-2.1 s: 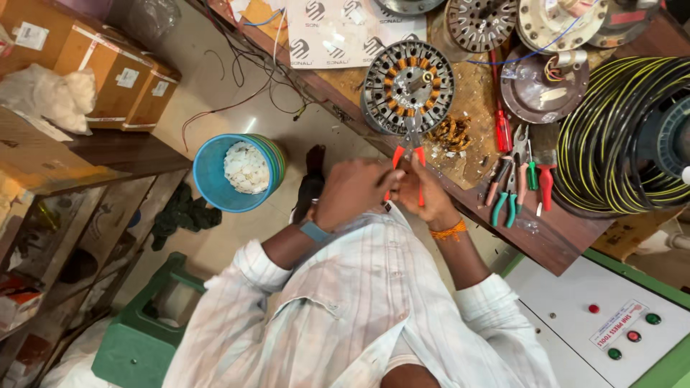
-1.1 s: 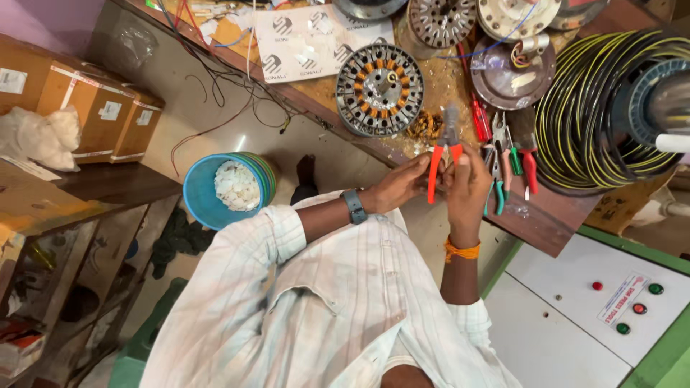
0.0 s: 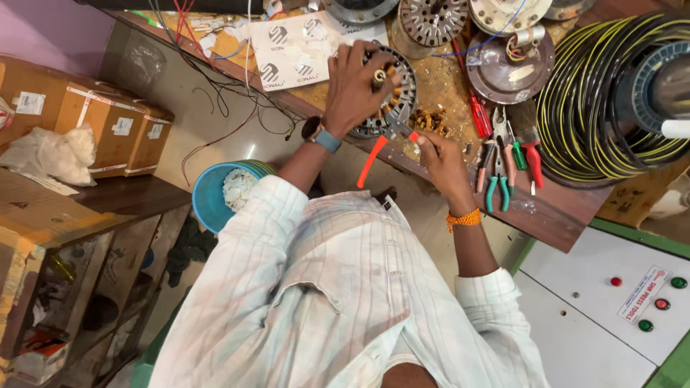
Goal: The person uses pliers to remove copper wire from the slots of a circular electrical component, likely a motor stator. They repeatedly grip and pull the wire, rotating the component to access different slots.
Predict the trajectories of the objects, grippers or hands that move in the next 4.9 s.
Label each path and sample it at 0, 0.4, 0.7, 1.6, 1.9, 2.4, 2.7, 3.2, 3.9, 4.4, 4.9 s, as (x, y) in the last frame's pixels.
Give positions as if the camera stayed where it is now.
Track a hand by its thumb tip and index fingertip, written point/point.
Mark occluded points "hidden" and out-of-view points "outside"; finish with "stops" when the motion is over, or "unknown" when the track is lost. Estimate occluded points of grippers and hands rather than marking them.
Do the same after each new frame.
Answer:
round motor stator with copper coils: (377, 88) (377, 84) (374, 84) (389, 80) (389, 80) (389, 80) (389, 80) (389, 80) (381, 85) (380, 89) (388, 88)
red-handled cutting pliers: (397, 140) (384, 142) (380, 140) (393, 151) (401, 150) (439, 157) (432, 151) (409, 142) (388, 146) (379, 145) (388, 143)
left hand: (399, 82)/(389, 61) (402, 87)/(400, 67) (402, 89)/(401, 57) (377, 185)/(363, 186) (362, 153)/(360, 150) (407, 171)/(415, 164) (421, 157)/(434, 149) (375, 120)/(372, 91) (411, 79)/(408, 70) (412, 82)/(411, 72) (356, 120)/(341, 115)
right hand: (418, 140)/(414, 136) (402, 146)/(404, 133) (399, 151)/(395, 141) (402, 151)/(373, 161) (404, 155)/(385, 169) (451, 165)/(438, 158) (445, 155)/(452, 139) (430, 152)/(427, 146) (412, 152)/(410, 143) (396, 157)/(399, 137) (408, 162)/(408, 137)

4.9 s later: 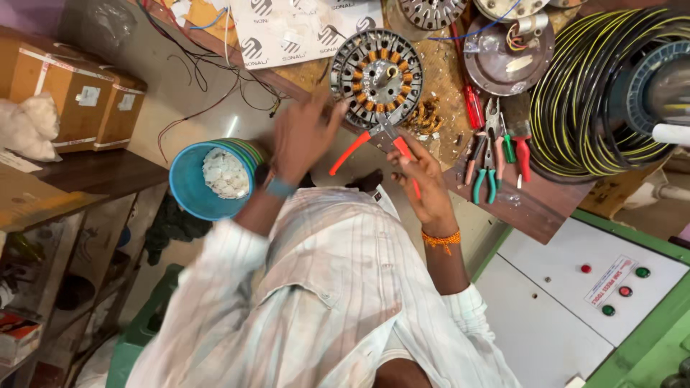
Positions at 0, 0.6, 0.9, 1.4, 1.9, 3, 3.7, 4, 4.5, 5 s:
red-handled cutting pliers: (382, 138) (393, 150) (407, 154) (451, 156) (413, 147) (395, 141) (395, 137) stops
left hand: (349, 114)/(332, 108) (383, 182)/(378, 179) (361, 139)/(363, 134) (425, 162)/(433, 192) (385, 127)/(377, 121) (408, 90)/(406, 56) (403, 93)/(402, 58) (401, 88)/(402, 62) (375, 102)/(368, 83) (378, 125)/(379, 105)
right hand: (402, 159)/(401, 133) (406, 155)/(378, 161) (408, 159)/(391, 170) (458, 161)/(465, 141) (437, 158)/(437, 143) (410, 150)/(411, 139) (422, 141)/(409, 138) (411, 146)/(406, 135) (412, 149)/(404, 144) (408, 146)/(398, 145)

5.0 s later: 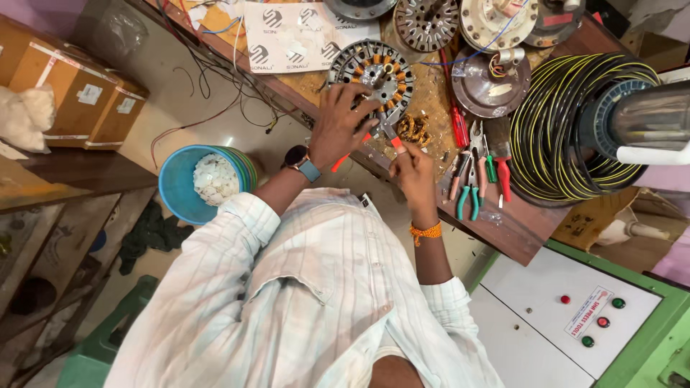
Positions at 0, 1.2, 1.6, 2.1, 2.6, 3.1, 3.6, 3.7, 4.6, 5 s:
round motor stator with copper coils: (372, 81) (383, 59) (383, 59) (377, 56) (380, 66) (380, 66) (359, 74) (353, 76) (418, 116) (431, 104)
red-handled cutting pliers: (383, 139) (404, 121) (404, 126) (393, 133) (399, 141) (408, 131) (493, 163) (483, 161) (509, 179) (509, 179)
left hand: (374, 123)/(377, 104) (379, 162)/(371, 161) (386, 171)/(376, 174) (376, 80)/(375, 42) (376, 96)/(376, 63) (373, 96)/(378, 64) (365, 81)/(363, 51) (366, 79)/(362, 53) (380, 81)/(388, 84) (331, 85)/(337, 73)
right hand: (399, 147)/(390, 147) (418, 128)/(409, 118) (409, 124)/(378, 144) (405, 126)/(374, 146) (407, 136)/(384, 157) (394, 137)/(403, 132) (477, 172)/(505, 156) (476, 174)/(502, 160) (444, 127)/(463, 80) (401, 121)/(468, 54)

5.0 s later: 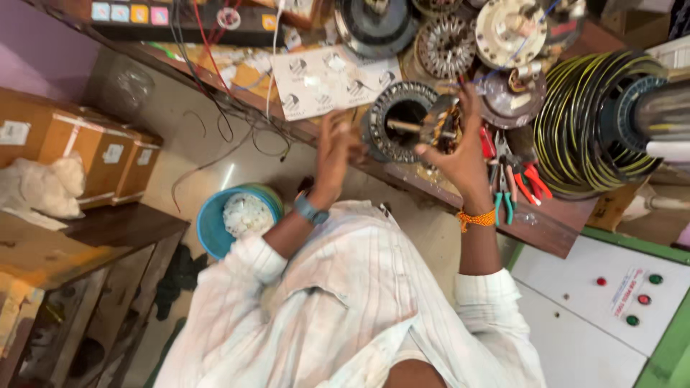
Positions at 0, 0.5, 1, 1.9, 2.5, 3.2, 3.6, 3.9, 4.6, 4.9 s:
round motor stator with copper coils: (440, 129) (418, 120) (414, 123) (403, 121) (401, 118) (390, 126) (392, 124) (394, 124) (390, 132) (388, 130)
teal-handled pliers: (502, 196) (502, 196) (504, 201) (498, 192) (457, 164) (428, 169) (419, 168) (425, 171) (420, 175) (421, 178)
left hand: (345, 122)/(348, 110) (350, 129)/(353, 128) (366, 109)/(364, 113) (387, 114)/(383, 95) (381, 93)/(390, 86) (377, 95)/(385, 90) (379, 93)/(387, 89) (393, 97)/(393, 82) (408, 142)/(426, 104) (410, 140)/(425, 103)
right hand: (414, 147)/(468, 81) (406, 150)/(425, 114) (506, 218)/(504, 217) (503, 202)/(500, 191) (449, 170)/(453, 157) (429, 177)/(433, 164) (418, 184)/(416, 168) (414, 181)/(422, 174) (418, 187)/(427, 160) (429, 198)/(418, 174)

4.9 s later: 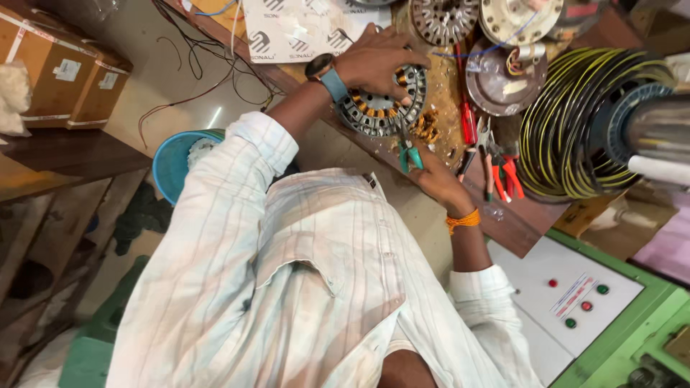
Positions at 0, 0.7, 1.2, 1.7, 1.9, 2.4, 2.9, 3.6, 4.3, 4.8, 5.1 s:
teal-handled pliers: (408, 150) (409, 141) (429, 156) (436, 156) (440, 157) (416, 157) (410, 152) (399, 142) (405, 145) (428, 158) (429, 151)
right hand: (413, 172)/(406, 144) (397, 147)/(407, 146) (412, 154)/(414, 157) (432, 156)/(443, 149) (445, 152)/(451, 143) (419, 167)/(426, 150) (407, 157)/(415, 138) (401, 149)/(410, 130) (393, 152)/(403, 145) (415, 155)/(418, 154) (428, 148)/(439, 148)

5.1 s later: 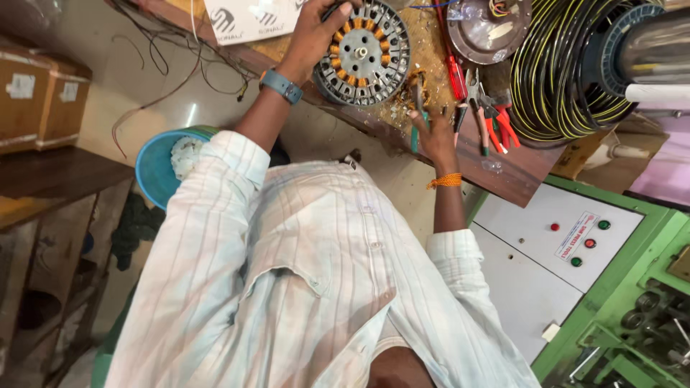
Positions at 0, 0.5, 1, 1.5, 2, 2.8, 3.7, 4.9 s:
teal-handled pliers: (418, 116) (426, 118) (396, 118) (384, 117) (390, 125) (423, 130) (396, 119) (386, 120)
small copper wire coil: (419, 75) (442, 74) stops
left hand: (347, 14)/(354, 3) (339, 12)/outside (357, 9)/(365, 4) (358, 7)/(365, 7) (356, 9)/(364, 7) (339, 8)/outside (357, 14)/(364, 6) (361, 12)/(365, 7)
right hand: (417, 113)/(428, 112) (434, 127)/(435, 113) (397, 123)/(401, 108) (372, 127)/(379, 114) (381, 120)/(387, 118) (433, 128)/(432, 122) (399, 125)/(405, 111) (373, 123)/(390, 121)

